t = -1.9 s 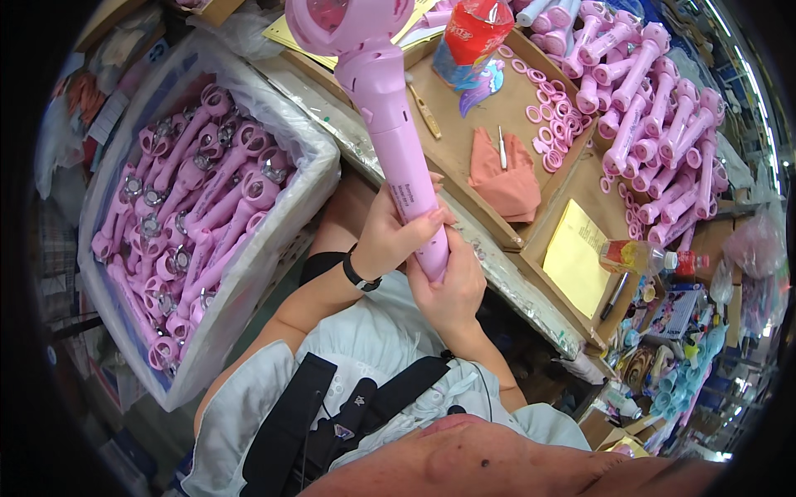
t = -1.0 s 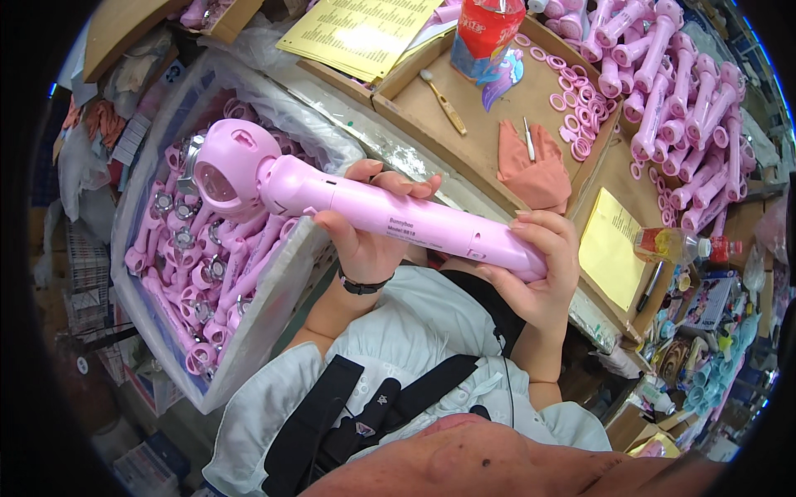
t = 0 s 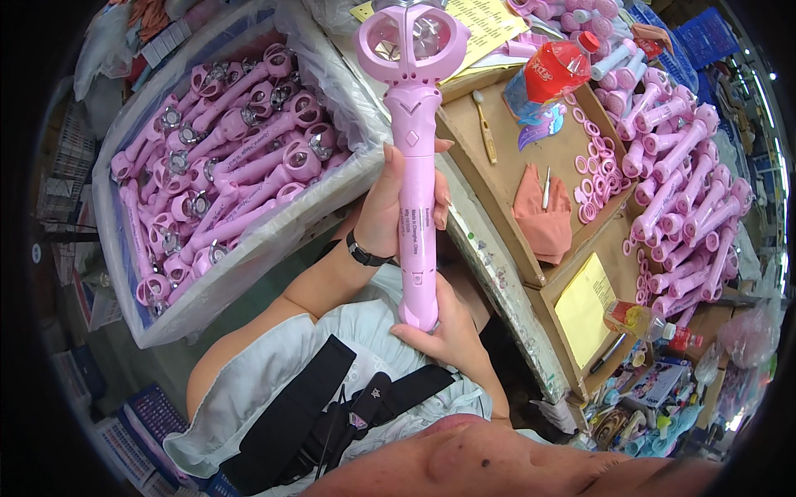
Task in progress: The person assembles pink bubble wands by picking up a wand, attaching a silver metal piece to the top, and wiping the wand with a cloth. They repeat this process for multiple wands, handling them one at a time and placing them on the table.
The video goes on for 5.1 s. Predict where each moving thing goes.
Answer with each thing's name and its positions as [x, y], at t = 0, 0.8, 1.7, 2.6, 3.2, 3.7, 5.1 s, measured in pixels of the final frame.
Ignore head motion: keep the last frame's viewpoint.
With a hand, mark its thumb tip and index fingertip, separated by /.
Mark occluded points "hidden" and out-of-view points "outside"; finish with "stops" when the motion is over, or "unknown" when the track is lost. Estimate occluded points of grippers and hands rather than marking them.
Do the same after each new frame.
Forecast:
pink bubble wand: [415, 168] [421, 163] [417, 222] [410, 234] [402, 248] [403, 263] [357, 184]
salmon-colored cloth: [542, 217] [542, 217] [542, 217] [542, 217] [542, 217] [542, 217] [567, 205]
left hand: [374, 146]/[446, 146] [406, 159]/[436, 154] [418, 245]/[429, 176] [414, 266]/[422, 187] [409, 284]/[405, 195] [409, 300]/[411, 220] [351, 158]/[380, 141]
right hand: [395, 331]/[420, 267] [411, 317]/[429, 266] [458, 270]/[473, 237] [477, 279]/[508, 267] [475, 284]/[496, 281] [475, 281]/[507, 263] [634, 175]/[623, 168]

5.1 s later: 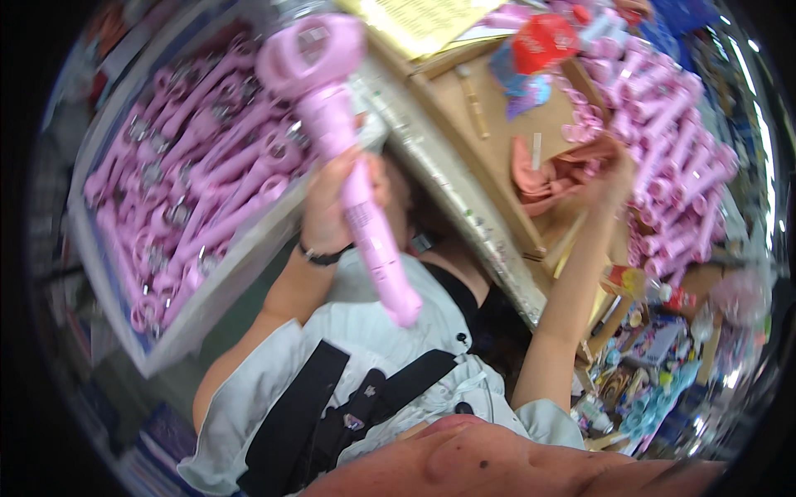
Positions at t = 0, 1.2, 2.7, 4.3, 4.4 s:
pink bubble wand: [351, 174] [419, 207] [415, 203] [364, 184] [363, 184]
salmon-colored cloth: [557, 174] [495, 214] [494, 211] [536, 179] [536, 179]
left hand: [342, 148]/[370, 125] [441, 191]/[439, 184] [431, 179]/[433, 177] [351, 204]/[344, 130] [354, 205]/[347, 132]
right hand: [624, 144]/[613, 138] [427, 296]/[423, 287] [430, 300]/[427, 293] [464, 257]/[501, 226] [465, 256]/[501, 225]

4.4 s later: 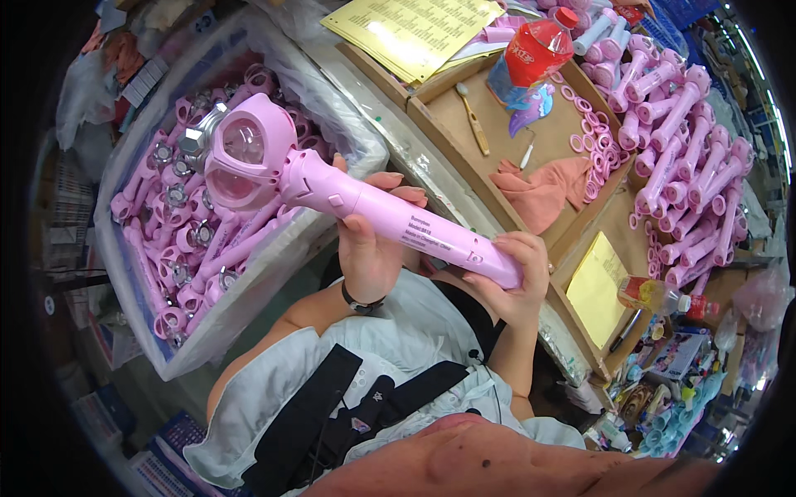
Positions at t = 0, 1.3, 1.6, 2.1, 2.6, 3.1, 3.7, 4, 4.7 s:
pink bubble wand: [358, 206] [652, 171] [710, 142] [690, 135] [678, 143] [655, 149] [689, 111] [704, 117] [709, 126]
left hand: [343, 226]/[343, 158] [508, 202]/[520, 152] [496, 176]/[504, 162] [496, 178]/[503, 168] [498, 172]/[508, 166] [502, 172]/[505, 167] [496, 176]/[503, 174] stops
right hand: [465, 273]/[498, 242] [561, 272]/[568, 257] [683, 151]/[678, 159] [651, 129]/[677, 138] [638, 147]/[660, 141] [611, 144]/[636, 144] [664, 121]/[686, 119] [684, 119]/[703, 121] [681, 117]/[694, 119]

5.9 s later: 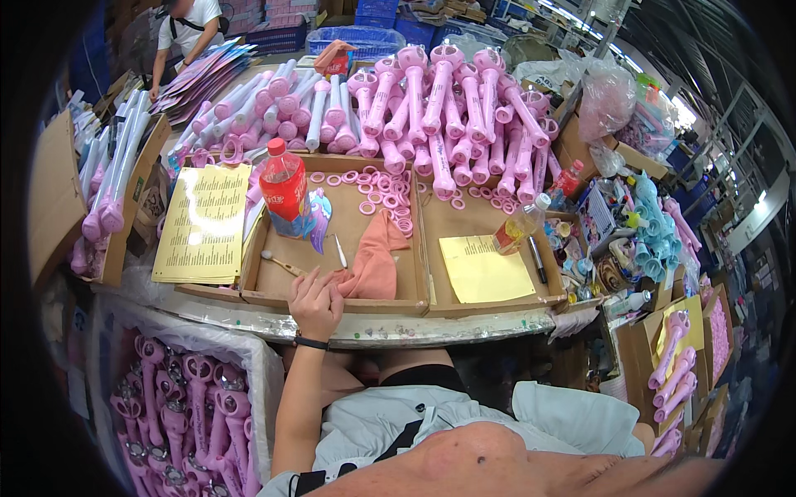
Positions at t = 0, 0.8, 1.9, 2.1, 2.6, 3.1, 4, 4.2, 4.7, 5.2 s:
pink bubble wand: hidden hidden hidden hidden hidden hidden hidden outside [172, 485] [257, 403]
left hand: [333, 288]/[331, 285] [332, 288]/[331, 288] [327, 298]/[331, 293] [326, 298]/[330, 293] [334, 294]/[336, 295] [341, 302]/[338, 295] outside outside unknown
right hand: [486, 396]/[485, 395] [492, 330]/[484, 324] [497, 158]/[495, 155] [496, 158]/[497, 155] [497, 158]/[499, 152] [423, 185]/[435, 179] [418, 285]/[424, 279] [410, 300]/[417, 294] [276, 433]/[237, 407] [362, 429]/[334, 406]

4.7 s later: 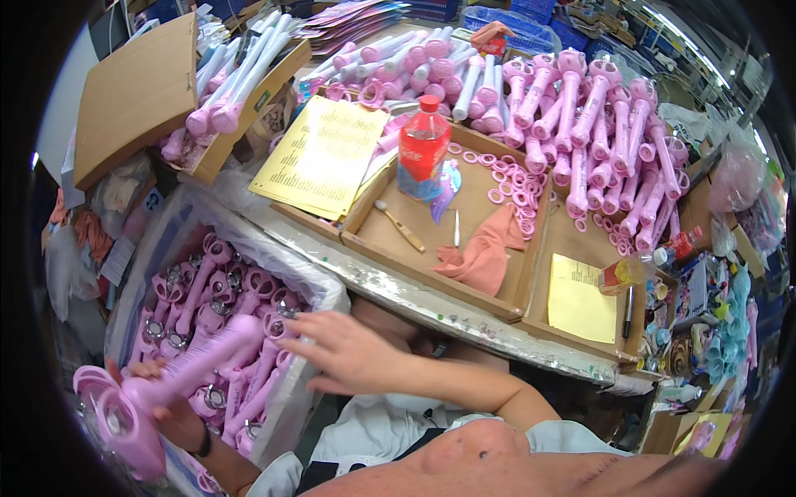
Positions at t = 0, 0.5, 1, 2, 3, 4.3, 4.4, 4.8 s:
pink bubble wand: [174, 383] [312, 344] [355, 321] [406, 348] [354, 297] [354, 296] [342, 308] [348, 312]
salmon-colored cloth: [485, 253] [485, 253] [470, 221] [431, 383] [433, 372] [430, 375] [424, 371] [436, 375]
left hand: [158, 415]/[114, 356] [244, 362]/[284, 274] [298, 299]/[321, 268] [347, 333]/[307, 272] [296, 293]/[335, 263] [343, 282]/[346, 271] [324, 287]/[333, 286] [315, 285]/[326, 271]
right hand: [315, 378]/[290, 342] [399, 407]/[384, 374] [479, 230]/[475, 227] [417, 401]/[412, 385] [427, 369]/[429, 330] [411, 380]/[426, 337] [413, 373]/[428, 339] [433, 355]/[406, 368]

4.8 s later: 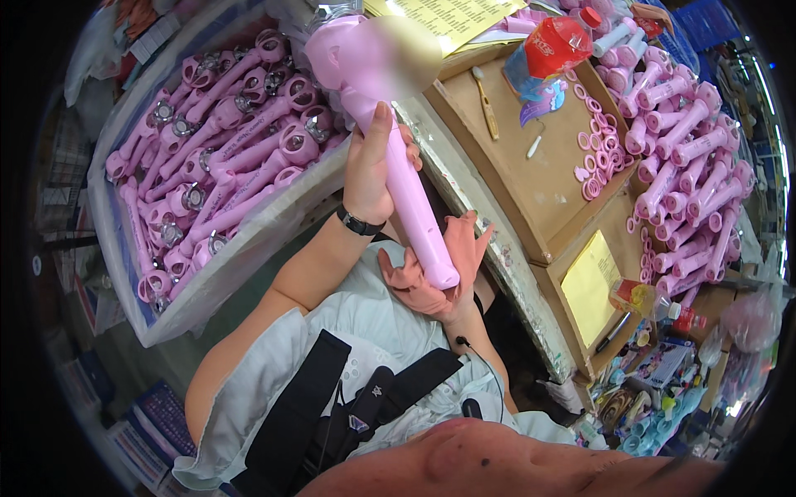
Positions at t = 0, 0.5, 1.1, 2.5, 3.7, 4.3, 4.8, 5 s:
pink bubble wand: [392, 155] [416, 157] [469, 201] [469, 251] [466, 219] [450, 237] [446, 237] [456, 223]
salmon-colored cloth: [435, 271] [514, 238] [506, 192] [572, 266] [536, 236] [539, 257] [514, 264] [509, 260]
left hand: [377, 106]/[392, 101] [435, 182]/[431, 144] [446, 233]/[450, 190] [482, 264]/[502, 228] [478, 236]/[475, 159] [471, 238]/[483, 197] [469, 221]/[476, 179] [468, 250]/[469, 165]
right hand: [449, 249]/[411, 247] [536, 241]/[534, 223] [519, 170]/[551, 155] [563, 239]/[525, 180] [544, 200]/[554, 182] [524, 216]/[549, 190] [512, 227]/[541, 206] [512, 228]/[542, 209]

